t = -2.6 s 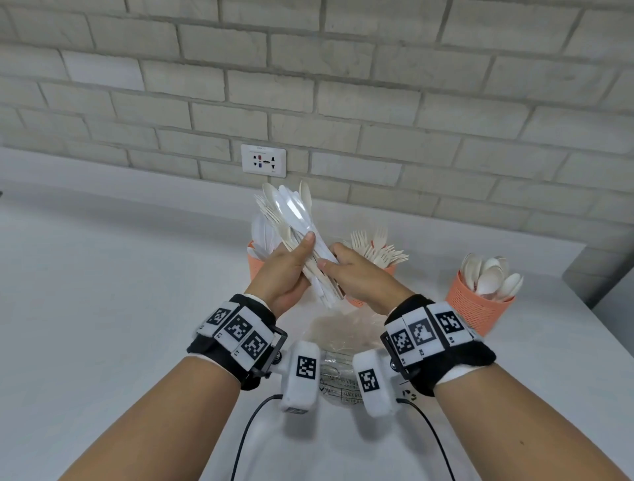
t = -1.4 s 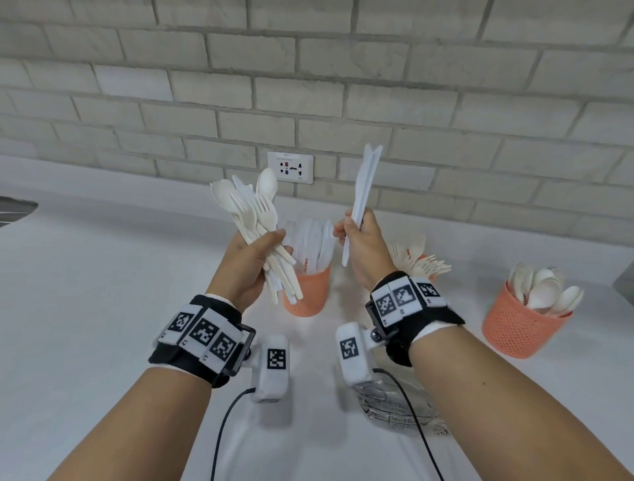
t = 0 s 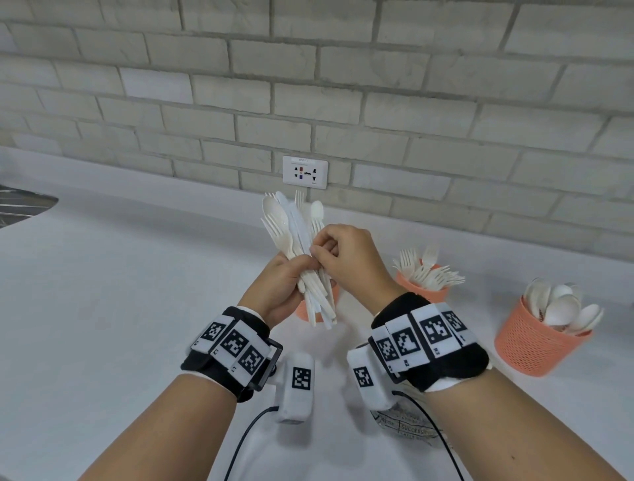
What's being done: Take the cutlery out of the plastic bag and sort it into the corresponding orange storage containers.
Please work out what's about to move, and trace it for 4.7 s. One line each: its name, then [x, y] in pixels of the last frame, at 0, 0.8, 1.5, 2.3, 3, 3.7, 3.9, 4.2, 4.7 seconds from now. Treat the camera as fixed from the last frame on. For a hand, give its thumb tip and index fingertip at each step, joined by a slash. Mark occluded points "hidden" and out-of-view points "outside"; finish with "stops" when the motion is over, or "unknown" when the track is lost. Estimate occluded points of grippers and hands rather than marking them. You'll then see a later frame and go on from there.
bunch of white plastic cutlery: [299, 248] [320, 257] [324, 265] [311, 251] [260, 242] [262, 244] [230, 236] [224, 242] [264, 241]
white plastic knives: hidden [361, 250] [351, 240] [371, 248] [344, 262] [352, 261] [362, 280] [372, 210] [325, 207]
left hand: [319, 266]/[334, 248] [347, 278]/[352, 263] [353, 289]/[361, 269] [339, 252]/[340, 247] [293, 227]/[289, 227] [286, 229]/[285, 231] [252, 220]/[254, 225] [245, 227]/[246, 231] [291, 242]/[292, 237]
right hand: [316, 243]/[315, 246] [354, 229]/[349, 245] [327, 248]/[341, 248] [347, 239]/[344, 247] [319, 274]/[324, 294] [332, 279]/[328, 280] [348, 283]/[343, 291] [360, 215]/[349, 222] [314, 212]/[319, 225]

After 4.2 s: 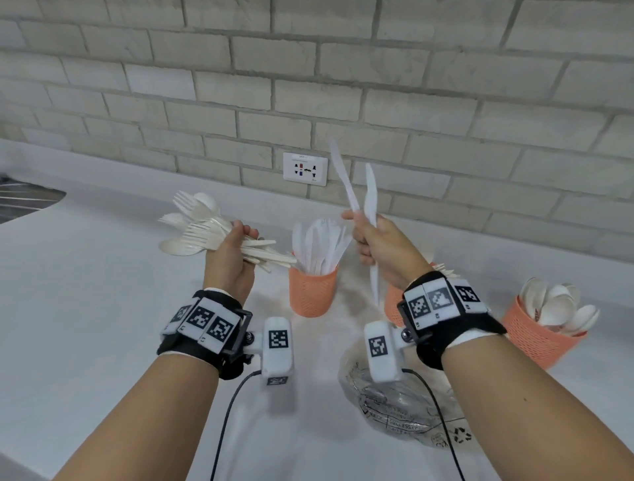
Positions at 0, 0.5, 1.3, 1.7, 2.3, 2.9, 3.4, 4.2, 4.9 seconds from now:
bunch of white plastic cutlery: [220, 236] [258, 236] [264, 246] [269, 247] [265, 247] [284, 248] [312, 252] [382, 261] [411, 271]
white plastic knives: [363, 206] [318, 203] [323, 227] [318, 228] [309, 250] hidden hidden hidden hidden
left hand: [240, 222]/[241, 226] [285, 237]/[286, 232] [289, 249]/[294, 247] [294, 252]/[300, 253] [291, 248]/[290, 254] [313, 258]/[309, 244] [335, 255]/[344, 262] [400, 277]/[419, 270] [439, 286]/[457, 289]
right hand: [354, 211]/[343, 219] [309, 208]/[315, 221] [321, 208]/[314, 218] [306, 213]/[309, 239] [302, 198]/[312, 189] [288, 240]/[296, 231] [323, 232]/[338, 230] [372, 265]/[380, 260] [443, 246]/[447, 256]

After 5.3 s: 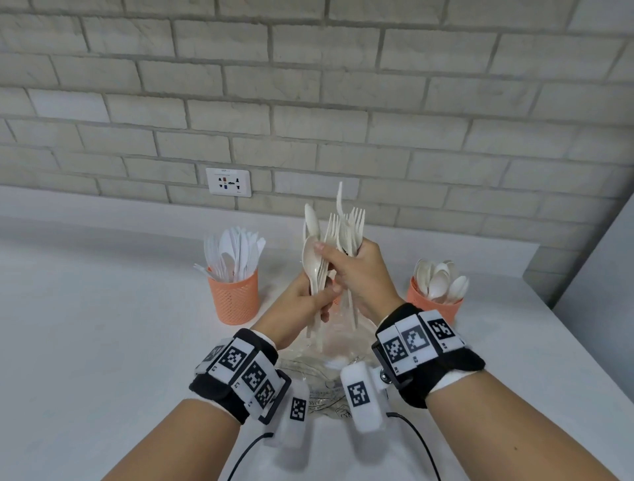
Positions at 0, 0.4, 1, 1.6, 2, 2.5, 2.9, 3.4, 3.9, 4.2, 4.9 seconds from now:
bunch of white plastic cutlery: [316, 263] [276, 252] [268, 243] [280, 240] [315, 239] [470, 220] [494, 256] [461, 276] [436, 283] hidden hidden
white plastic forks: [350, 238] [415, 203] [338, 233] [328, 261] [328, 261] [328, 261] [328, 261] [328, 261] [328, 261] hidden hidden
left hand: [341, 284]/[341, 282] [296, 252]/[297, 260] [288, 245]/[290, 257] [300, 246]/[305, 254] [340, 269]/[340, 270] [445, 291]/[420, 247] [459, 310]/[417, 260] [463, 309]/[417, 258] [465, 312]/[416, 252] [389, 266]/[381, 273] [289, 361]/[297, 320]
right hand: [316, 244]/[319, 246] [390, 189]/[394, 189] [316, 221]/[330, 213] [329, 216]/[326, 219] [298, 251]/[306, 211] [452, 221]/[473, 182] [487, 250]/[515, 226] [460, 249]/[485, 224] [447, 254]/[441, 235] [402, 263]/[393, 260] [345, 385]/[330, 353]

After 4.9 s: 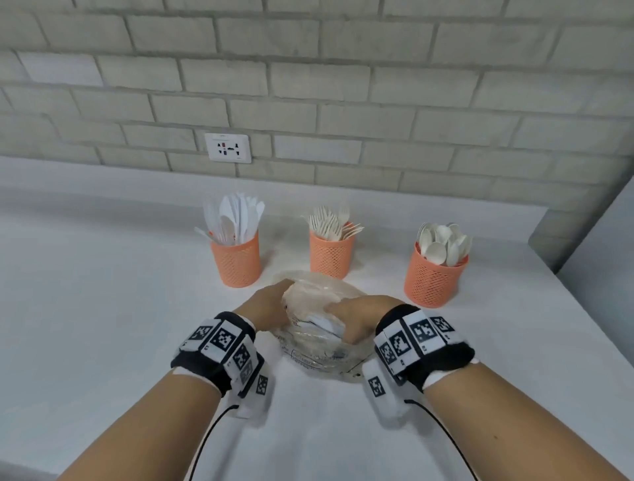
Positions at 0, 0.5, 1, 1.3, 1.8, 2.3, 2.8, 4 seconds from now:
clear plastic bag: [319, 325] [326, 319] [322, 310] [330, 313] [324, 310] [326, 321] [294, 318] [294, 318]
bunch of white plastic cutlery: [322, 322] [319, 325] [326, 302] [332, 305] [351, 280] [357, 246] [302, 251] [251, 237]
white plastic knives: hidden hidden hidden hidden hidden [363, 259] [309, 261] [282, 237]
left hand: [289, 318]/[297, 282] [285, 334]/[296, 280] [262, 288]/[288, 277] [297, 291]/[302, 260] [285, 306]/[316, 264] [295, 309]/[299, 304] [318, 270]/[326, 260] [276, 248]/[284, 240]
right hand: [342, 340]/[329, 312] [338, 342]/[333, 322] [320, 325]/[316, 300] [333, 337]/[323, 294] [341, 314]/[333, 292] [338, 242]/[334, 231] [287, 230]/[274, 235] [281, 210]/[271, 227]

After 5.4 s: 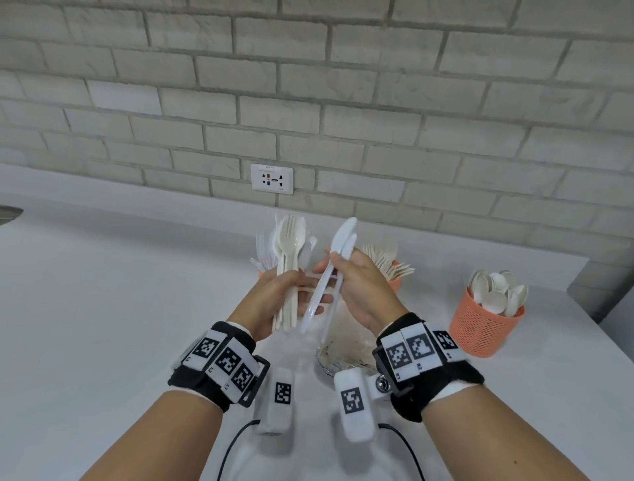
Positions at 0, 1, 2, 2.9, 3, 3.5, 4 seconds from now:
bunch of white plastic cutlery: [289, 268] [236, 259] [244, 259] [234, 261] [237, 260] [249, 265] [271, 268]
white plastic knives: [333, 270] [281, 232] [277, 239] [308, 207] [300, 216] [276, 246] hidden
left hand: [313, 282]/[326, 280] [251, 257]/[264, 262] [262, 262]/[272, 258] [253, 265]/[258, 258] [256, 262]/[260, 258] [261, 259]/[267, 265] [282, 261]/[300, 267]
right hand: [333, 250]/[323, 254] [285, 230]/[278, 231] [288, 209]/[277, 222] [320, 189]/[311, 185] [308, 201]/[300, 199] [278, 241]/[285, 217] [287, 246]/[288, 253]

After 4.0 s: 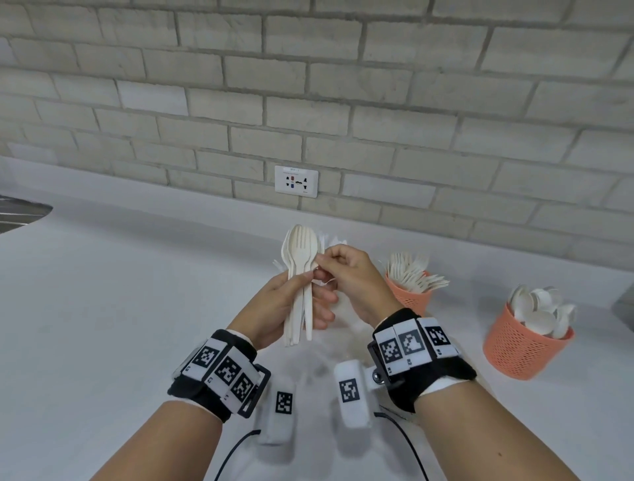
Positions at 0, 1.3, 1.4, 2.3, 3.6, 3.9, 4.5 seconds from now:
bunch of white plastic cutlery: [300, 278] [404, 284] [405, 286] [410, 279] [375, 263] stops
white plastic forks: hidden [416, 268] [416, 270] [425, 257] [430, 247] [421, 250] [406, 271]
left hand: [312, 271]/[330, 278] [415, 300]/[424, 281] [421, 303]/[426, 284] [420, 293]/[422, 273] [380, 267]/[388, 267] stops
right hand: [316, 255]/[317, 262] [395, 281]/[403, 287] [398, 284]/[405, 284] [406, 269]/[422, 281] [423, 231]/[427, 230] [408, 235]/[410, 231] [418, 228]/[413, 248]

